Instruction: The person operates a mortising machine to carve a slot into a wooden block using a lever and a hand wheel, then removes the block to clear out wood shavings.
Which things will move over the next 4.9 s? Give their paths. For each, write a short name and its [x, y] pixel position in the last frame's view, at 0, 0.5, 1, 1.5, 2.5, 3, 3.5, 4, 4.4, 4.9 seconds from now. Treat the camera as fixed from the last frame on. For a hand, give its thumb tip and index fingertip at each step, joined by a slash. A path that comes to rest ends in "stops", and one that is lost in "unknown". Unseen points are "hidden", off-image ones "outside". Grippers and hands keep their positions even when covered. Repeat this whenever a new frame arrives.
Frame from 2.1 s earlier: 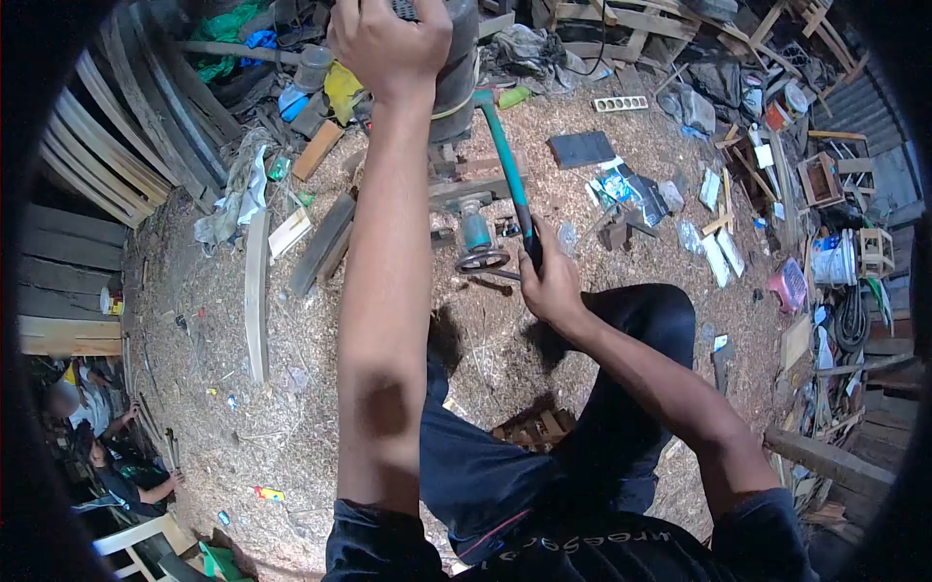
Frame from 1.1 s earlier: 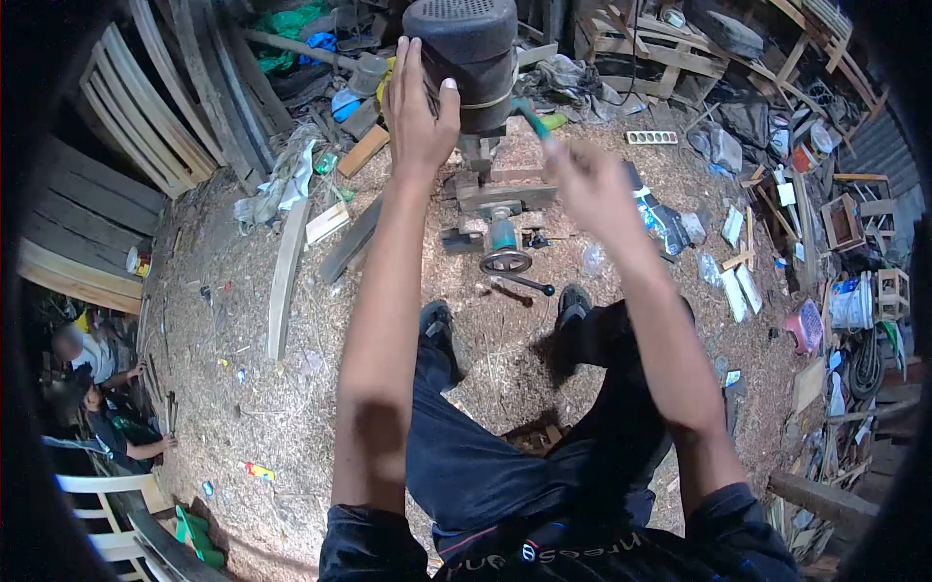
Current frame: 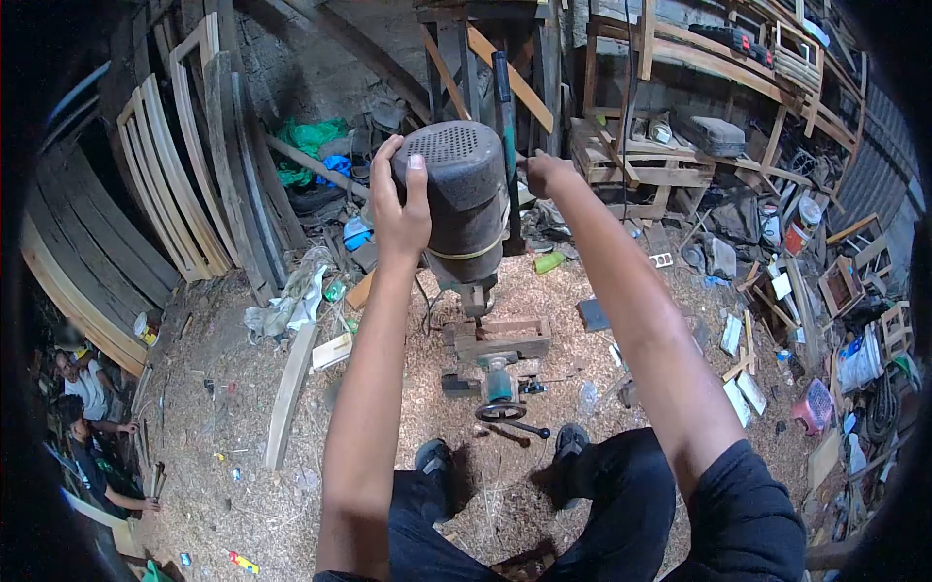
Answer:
teal lever with black grip: [510, 145] [510, 145] [510, 145] [510, 145] [517, 157] [521, 197] [540, 230] [539, 317] [543, 310] [538, 340]
dark grey mortiser motor head: [459, 196] [456, 204] [456, 204] [456, 204] [476, 201] [475, 207] [480, 211] [479, 220] [482, 222] [485, 239]
left hand: [416, 159]/[398, 141] [479, 409]/[470, 393] [496, 425]/[478, 400] [452, 360]/[445, 343] [430, 144]/[428, 137] [435, 156]/[436, 150] [435, 165]/[438, 156] [436, 171]/[439, 162] [439, 177]/[440, 171] [440, 179]/[439, 178]
right hand: [531, 172]/[514, 140] [544, 411]/[551, 406] [529, 452]/[550, 425] [551, 357]/[560, 340] [505, 40]/[496, 69] [535, 84]/[515, 112] [547, 184]/[530, 203] [570, 340]/[545, 369] [516, 351]/[544, 347] [534, 391]/[543, 369]

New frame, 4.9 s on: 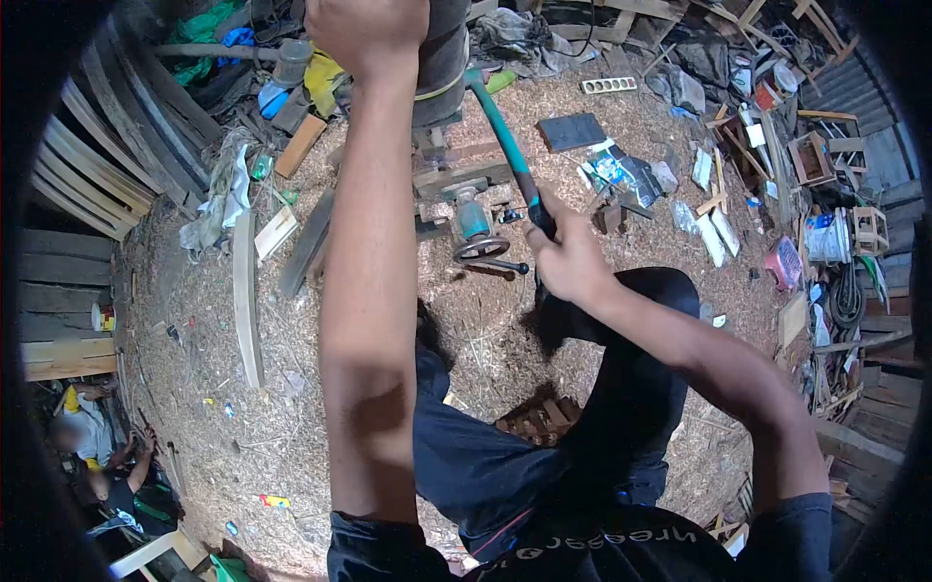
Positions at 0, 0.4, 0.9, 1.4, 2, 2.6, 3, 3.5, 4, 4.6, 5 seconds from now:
teal lever with black grip: [515, 160] [507, 169] [500, 171] [672, 50] outside outside outside stops
dark grey mortiser motor head: [434, 47] [434, 39] [436, 39] [414, 15] outside outside [403, 20] stops
left hand: outside outside outside outside outside outside [439, 241]/[428, 228] [472, 263]/[447, 241] stops
right hand: [531, 224]/[535, 195] [519, 246]/[532, 208] [513, 254]/[530, 216] outside outside outside [518, 230]/[527, 220] [510, 261]/[508, 243] [513, 256]/[508, 243] [509, 301]/[513, 261] [508, 294]/[508, 264]

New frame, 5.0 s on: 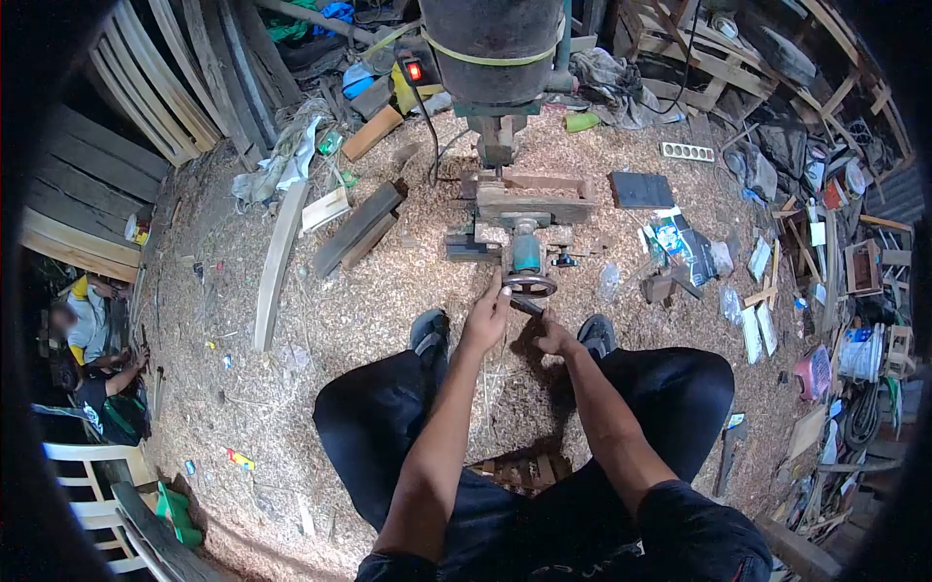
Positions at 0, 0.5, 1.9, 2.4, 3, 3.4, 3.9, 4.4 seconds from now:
teal lever with black grip: [565, 36] [565, 36] outside [592, 32] [605, 35] [616, 75] [625, 83] [623, 108]
dark grey mortiser motor head: [495, 36] [495, 36] [522, 25] [496, 36] [505, 32] stops
left hand: [506, 290]/[495, 266] [464, 197]/[460, 174] outside [493, 102]/[428, 29] [555, 110]/[481, 19] [551, 119]/[483, 25] outside outside
right hand: [536, 338]/[546, 308] [600, 203]/[599, 185] unknown

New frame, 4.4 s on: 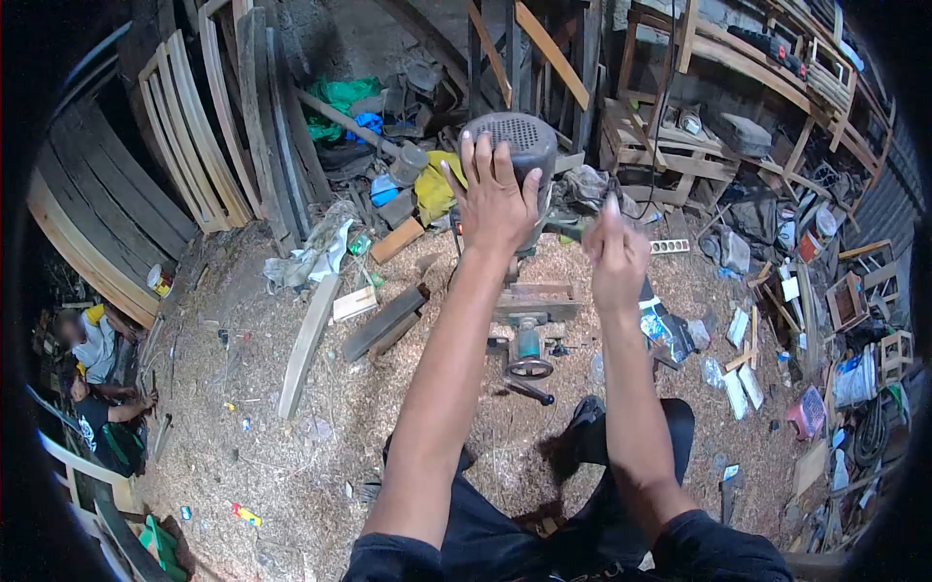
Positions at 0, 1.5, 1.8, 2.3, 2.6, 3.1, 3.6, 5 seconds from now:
teal lever with black grip: [590, 234] [564, 303] [560, 293] [559, 298] [556, 303] [555, 305] [576, 278] hidden
left hand: [535, 175]/[504, 144] [507, 378]/[496, 359] [511, 360]/[497, 342] [516, 374]/[503, 345] [515, 373]/[502, 345] [519, 372]/[504, 348] [491, 366]/[477, 345] unknown
right hand: [615, 202]/[599, 254] [574, 339]/[573, 343] [561, 349]/[566, 361] [560, 364]/[567, 367] [556, 371]/[565, 368] [551, 371]/[563, 364] [579, 259]/[578, 279] unknown

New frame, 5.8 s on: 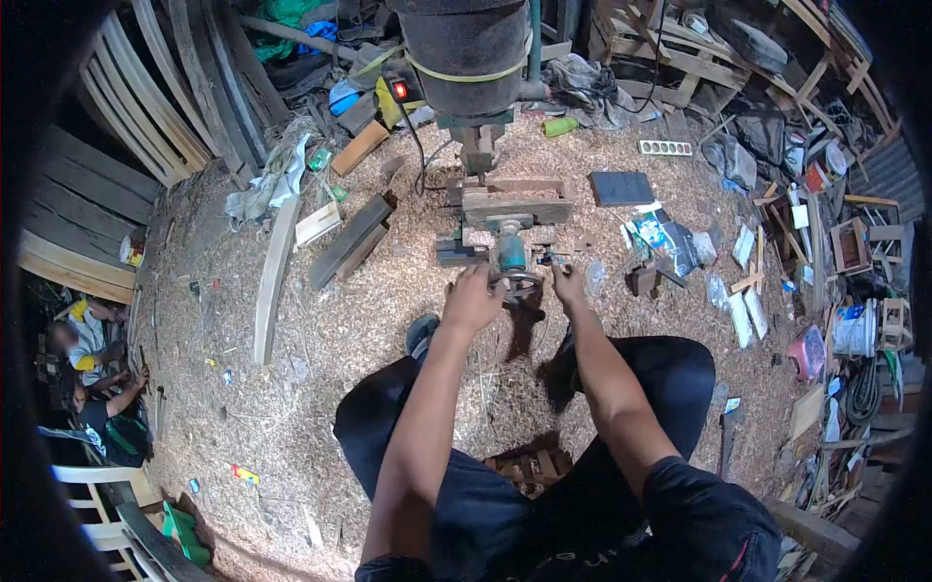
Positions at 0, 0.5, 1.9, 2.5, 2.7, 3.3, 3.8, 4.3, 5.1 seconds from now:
metal crank handle with black knob: [527, 310] [527, 310] [527, 310] [527, 310] [527, 310] [534, 309] [545, 299] [545, 287] [537, 310]
left hand: [500, 283]/[487, 268] [521, 273]/[498, 263] stops
right hand: [555, 260]/[563, 262] [547, 255]/[556, 261] [544, 254]/[556, 255] [543, 251]/[547, 262] [547, 253]/[553, 260] [524, 314]/[538, 310] [558, 280]/[557, 289] [563, 270]/[547, 281] [543, 303]/[543, 313]

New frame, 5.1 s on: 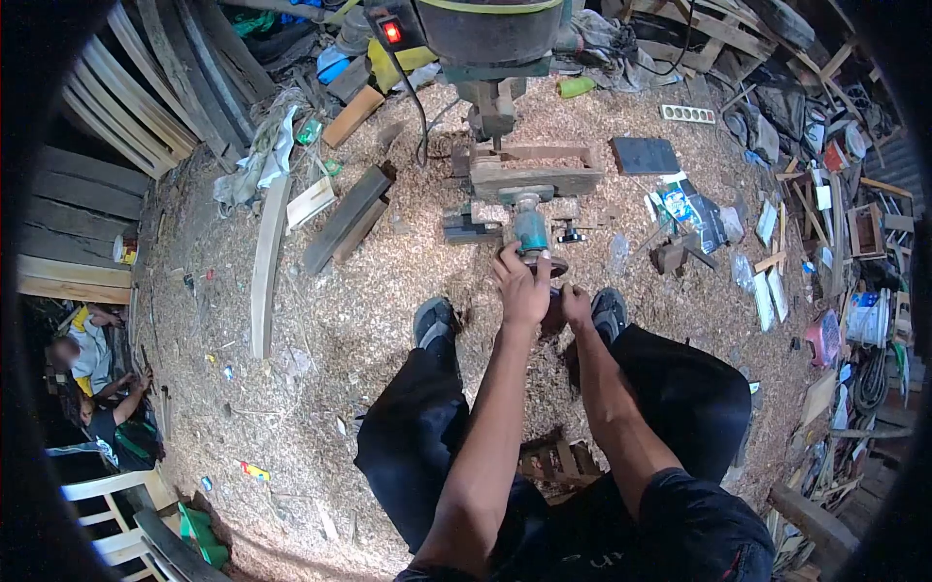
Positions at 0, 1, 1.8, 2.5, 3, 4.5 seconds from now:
metal hand wheel: [539, 265] [544, 264] [512, 273] [497, 280] [502, 271] [494, 331]
metal crank handle with black knob: [558, 292] hidden [531, 304] [486, 311] stops
left hand: [545, 258]/[514, 244] [550, 258]/[520, 243] [520, 256]/[489, 245] [444, 276]/[463, 263] [455, 262]/[471, 253] [384, 59]/[365, 59]
right hand: [564, 283]/[563, 294] [557, 283]/[562, 297] [533, 296]/[530, 296] [487, 305]/[490, 300] [534, 283]/[529, 288] [538, 66]/[584, 69]

